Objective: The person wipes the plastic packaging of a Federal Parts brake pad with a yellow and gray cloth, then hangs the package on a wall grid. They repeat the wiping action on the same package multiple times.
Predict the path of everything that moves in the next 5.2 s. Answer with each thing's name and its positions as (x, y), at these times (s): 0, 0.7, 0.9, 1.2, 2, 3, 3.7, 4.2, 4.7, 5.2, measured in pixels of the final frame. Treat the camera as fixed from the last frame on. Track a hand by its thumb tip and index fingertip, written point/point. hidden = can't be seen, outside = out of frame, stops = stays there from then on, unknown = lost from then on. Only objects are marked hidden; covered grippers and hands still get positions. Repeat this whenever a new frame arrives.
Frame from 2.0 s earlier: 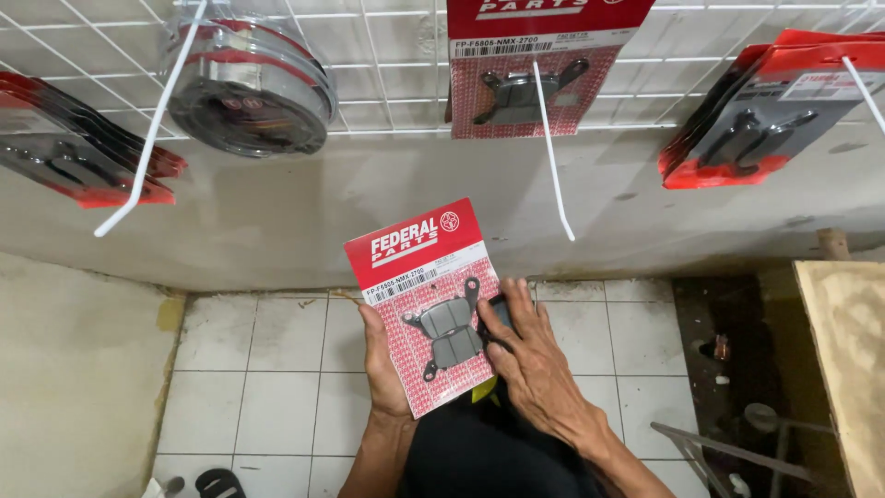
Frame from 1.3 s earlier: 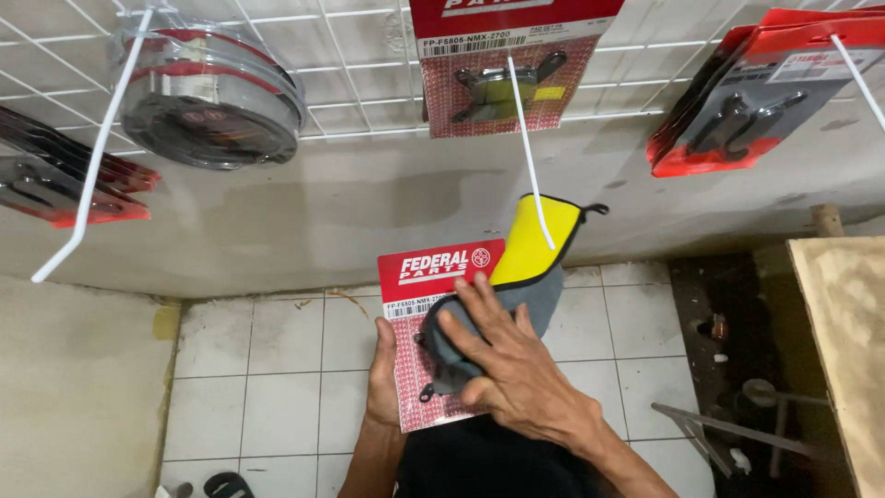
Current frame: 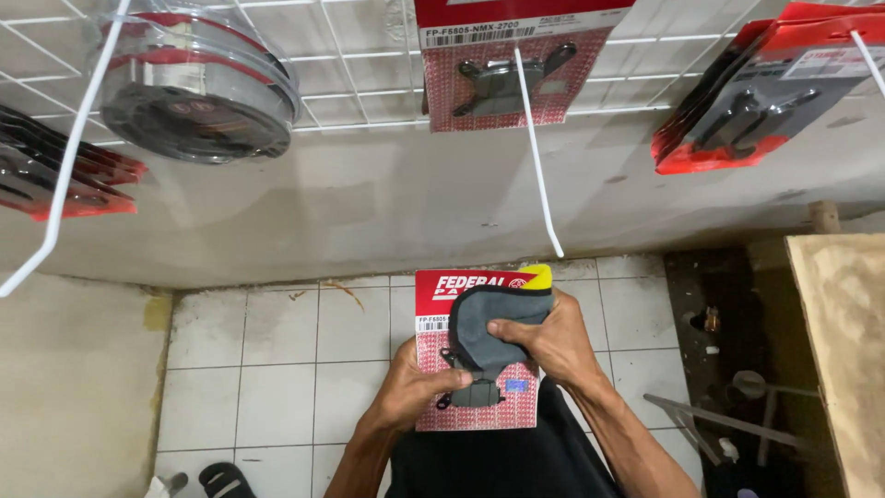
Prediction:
red Federal Parts brake pad package: (477, 350) (468, 340) (470, 344) (478, 358) (476, 352) (424, 287) (418, 255) (408, 268) (408, 261) (397, 259)
yellow and gray cloth: (499, 318) (515, 292) (506, 313) (521, 295) (491, 294) (479, 326) (475, 331) (493, 314) (485, 322) (473, 330)
left hand: (463, 382)/(464, 353) (459, 368)/(456, 337) (456, 375)/(453, 343) (448, 391)/(465, 363) (438, 383)/(466, 336) (417, 321)/(412, 282) (433, 297)/(420, 275) (432, 309)/(404, 273) (430, 306)/(397, 273) (420, 301)/(383, 269)
right hand: (498, 331)/(503, 315) (512, 301)/(512, 295) (507, 325)/(512, 308) (528, 321)/(536, 298) (507, 315)/(498, 285) (484, 337)/(484, 323) (462, 338)/(466, 322) (489, 314)/(490, 300) (477, 327)/(474, 314) (460, 334)/(462, 317)

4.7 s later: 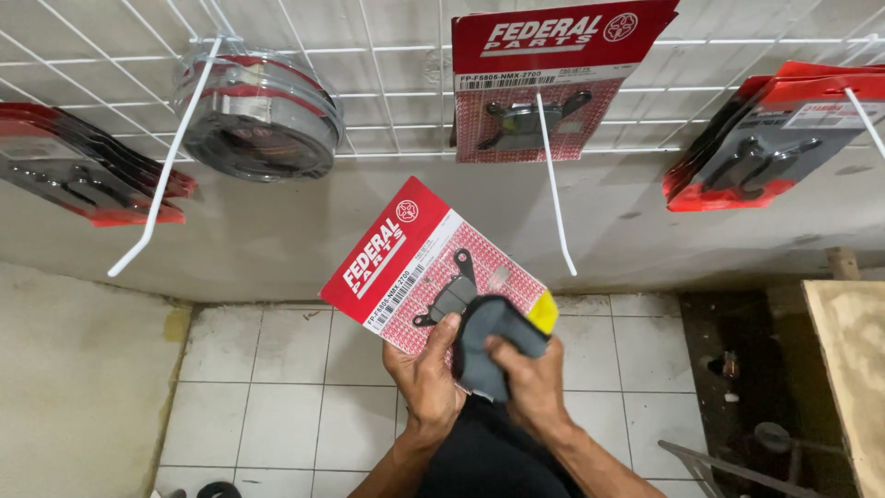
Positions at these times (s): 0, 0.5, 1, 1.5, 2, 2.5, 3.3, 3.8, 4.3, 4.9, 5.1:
red Federal Parts brake pad package: (433, 281) (422, 278) (417, 286) (421, 292) (445, 309) (427, 315) (444, 325) (473, 334) (477, 332) (456, 323) (444, 303)
yellow and gray cloth: (501, 343) (489, 351) (517, 312) (555, 283) (521, 325) (561, 346) (543, 376) (547, 358) (542, 359) (548, 366) (524, 374)
left hand: (451, 323)/(422, 291) (442, 318)/(409, 287) (440, 327)/(415, 289) (432, 334)/(409, 299) (458, 355)/(450, 324) (432, 355)/(421, 322) (446, 369)/(442, 348) (472, 378)/(467, 366) (475, 375)/(471, 361) (463, 365)/(455, 336) (462, 351)/(443, 317)
right hand: (492, 348)/(491, 335) (476, 354)/(479, 338) (507, 317)/(510, 306) (555, 292)/(559, 275) (510, 328)/(518, 320) (559, 353)/(554, 329) (531, 384)/(534, 361) (525, 358)/(531, 344) (525, 365)/(525, 350) (528, 366)/(531, 350) (512, 363)/(517, 351)

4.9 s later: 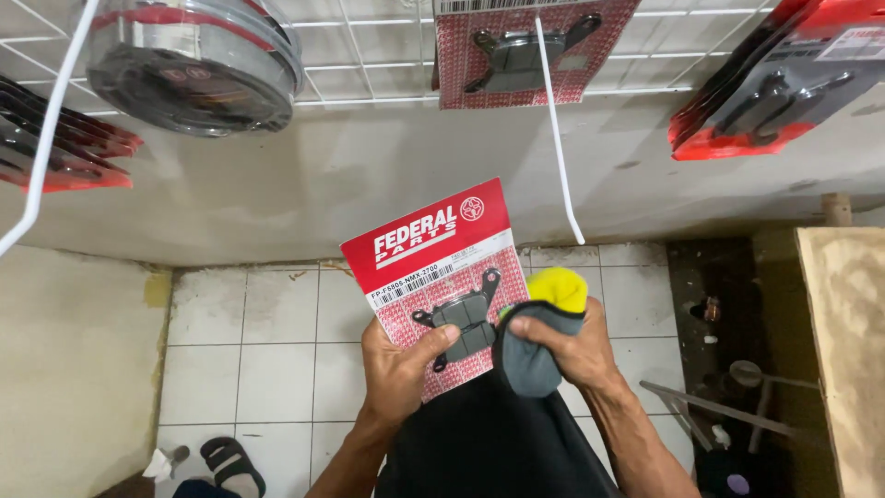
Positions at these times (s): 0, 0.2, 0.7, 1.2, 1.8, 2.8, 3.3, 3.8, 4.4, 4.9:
red Federal Parts brake pad package: (440, 289) (425, 268) (420, 264) (475, 309) (485, 315) (483, 349) (500, 345) (482, 344) (495, 334) (483, 328)
yellow and gray cloth: (539, 329) (515, 338) (493, 366) (552, 318) (553, 295) (560, 285) (507, 288) (553, 296) (536, 289) (555, 287)
left hand: (448, 334)/(438, 304) (446, 319)/(425, 283) (442, 319)/(413, 283) (472, 355)/(469, 338) (479, 355)/(475, 331) (460, 387)/(469, 352) (482, 376)/(490, 344) (463, 383)/(475, 342) (479, 364)/(480, 330) (472, 364)/(474, 331)
right hand: (518, 329)/(522, 313) (501, 328)/(507, 314) (475, 353)/(479, 344) (531, 324)/(532, 299) (529, 295)/(537, 268) (556, 307)/(584, 298) (505, 338)/(515, 282) (545, 329)/(536, 285) (515, 278)/(516, 245) (553, 269)/(554, 263)

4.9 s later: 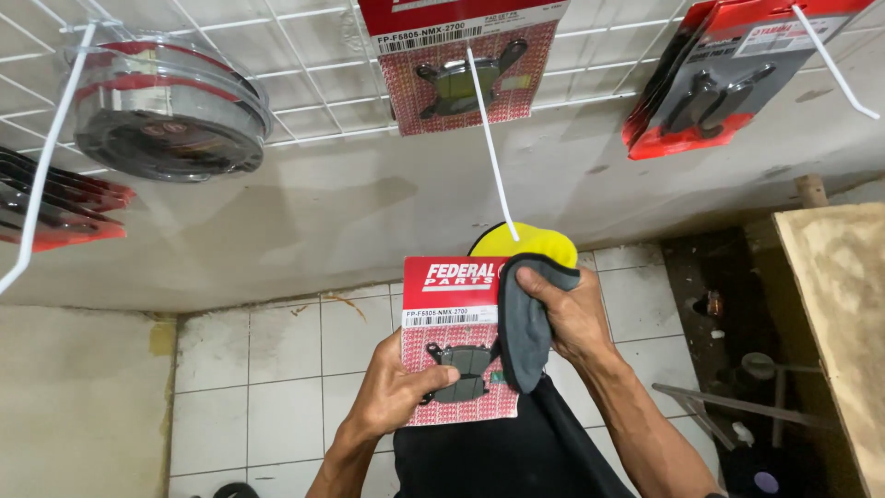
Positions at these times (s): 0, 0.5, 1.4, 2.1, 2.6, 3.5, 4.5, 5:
red Federal Parts brake pad package: (459, 340) (468, 329) (414, 300) (393, 286) (414, 300) (445, 320) (469, 342) (477, 356)
yellow and gray cloth: (528, 295) (515, 332) (505, 342) (478, 362) (511, 303) (524, 314) (505, 282) (485, 306)
left hand: (451, 376)/(451, 345) (457, 364)/(453, 341) (427, 338)/(409, 306) (416, 325)/(371, 286) (433, 344)/(412, 307) (447, 357)/(437, 327) (459, 380)/(461, 344) (468, 389)/(473, 351)
right hand: (523, 277)/(525, 272) (494, 327)/(499, 311) (484, 341)/(486, 319) (460, 347)/(464, 343) (490, 303)/(498, 295) (505, 308)/(509, 297) (485, 346)/(496, 259) (465, 329)/(479, 272)

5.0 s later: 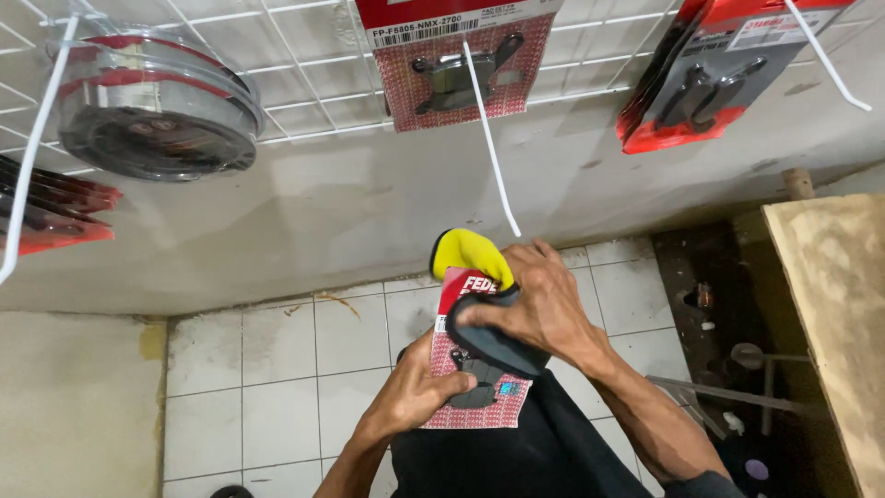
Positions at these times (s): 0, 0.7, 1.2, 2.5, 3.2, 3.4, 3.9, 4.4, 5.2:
red Federal Parts brake pad package: (478, 351) (462, 326) (458, 318) (458, 321) (452, 328) (400, 294) (404, 283) (392, 286) (439, 370)
yellow and gray cloth: (487, 302) (503, 337) (500, 325) (519, 321) (508, 280) (497, 346) (488, 341) (465, 367) (530, 337)
left hand: (469, 384)/(474, 346) (457, 360)/(451, 327) (461, 350)/(451, 327) (454, 346)/(448, 332) (445, 355)/(444, 334) (405, 329)/(394, 305) (415, 318)/(389, 287) (408, 324)/(373, 296) (344, 357)/(405, 329)
right hand: (466, 325)/(481, 268) (484, 322)/(488, 300) (471, 325)/(491, 289) (502, 299)/(504, 281) (506, 268)/(507, 266) (485, 325)/(485, 326) (480, 312)/(477, 326) (451, 358)/(452, 355) (511, 343)/(526, 340)

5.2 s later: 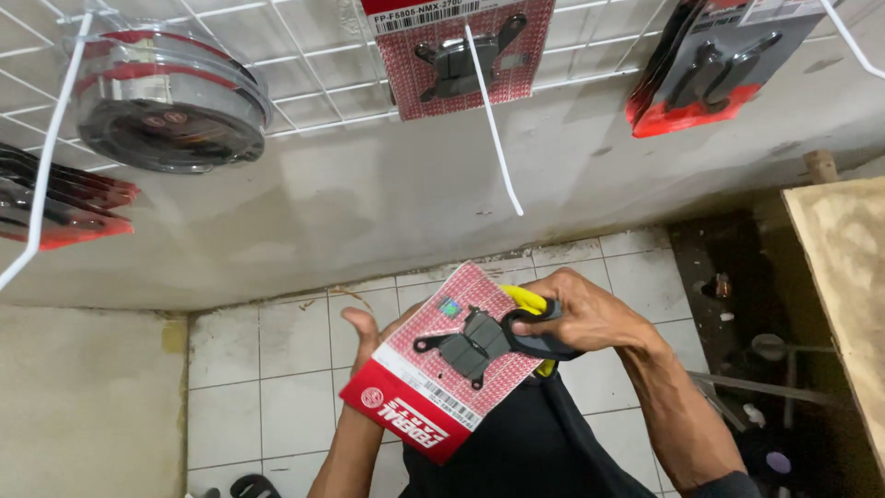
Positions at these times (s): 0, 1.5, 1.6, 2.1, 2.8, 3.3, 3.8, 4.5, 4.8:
red Federal Parts brake pad package: (448, 361) (457, 359) (460, 358) (453, 369) (451, 363) (453, 358) (465, 355) (469, 356) (461, 347)
yellow and gray cloth: (538, 326) (482, 313) (477, 323) (499, 301) (494, 330) (483, 375) (513, 335) (524, 344) (527, 342)
left hand: (354, 351)/(414, 323) (413, 326)/(426, 335) (415, 326)/(435, 324) (398, 341)/(407, 349) (395, 337)/(414, 336) (392, 332)/(407, 329) (430, 358)/(432, 304) (451, 360)/(435, 352) (452, 350)/(442, 322)
right hand: (519, 332)/(533, 329) (474, 383)/(451, 340) (474, 417)/(439, 378) (509, 371)/(503, 323) (509, 399)/(493, 363) (520, 452)/(469, 419) (514, 343)/(530, 280) (506, 334)/(506, 327) (495, 325)/(515, 344)

